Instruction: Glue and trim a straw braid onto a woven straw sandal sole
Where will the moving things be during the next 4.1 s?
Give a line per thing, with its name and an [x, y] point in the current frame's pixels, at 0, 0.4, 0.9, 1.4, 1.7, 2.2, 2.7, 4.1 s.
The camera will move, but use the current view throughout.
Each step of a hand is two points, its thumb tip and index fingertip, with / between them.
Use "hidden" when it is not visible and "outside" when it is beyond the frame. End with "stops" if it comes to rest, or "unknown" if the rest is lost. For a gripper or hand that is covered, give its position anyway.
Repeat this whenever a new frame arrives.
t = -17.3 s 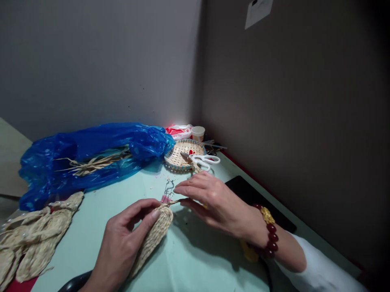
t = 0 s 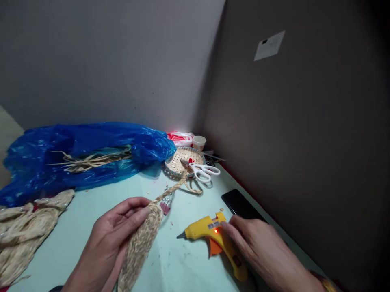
woven straw sandal sole: [140, 246] [148, 251] [144, 249] [144, 250] [142, 252] [143, 262] [147, 273] [146, 278]
straw braid: [175, 187] [188, 196] [218, 212] [220, 236] [219, 260] [204, 277] [206, 265] [186, 235]
yellow hot glue gun: [211, 231] [223, 241] stops
left hand: [157, 214]/[149, 202] [167, 224]/[158, 214] [162, 218]/[155, 206] [163, 217]/[159, 209] [159, 218]/[156, 209] [155, 216]/[156, 208] [149, 221]/[155, 220] [145, 218]/[146, 216]
right hand: [222, 222]/[234, 245] [180, 198]/[177, 198] [182, 228]/[175, 220] [181, 236]/[170, 226] [176, 248]/[162, 234] [166, 249]/[156, 235] [167, 254]/[155, 250] [160, 251]/[154, 236]

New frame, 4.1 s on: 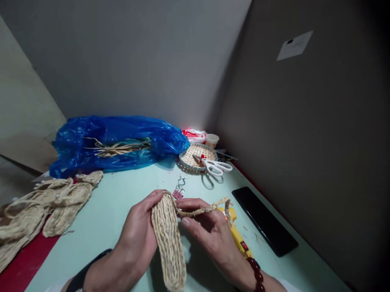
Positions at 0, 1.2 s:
woven straw sandal sole: [169, 240] [175, 253]
straw braid: [203, 211] [213, 214]
left hand: [166, 196]/[169, 193] [182, 201]/[173, 193]
right hand: [181, 220]/[176, 209] [182, 222]/[180, 222]

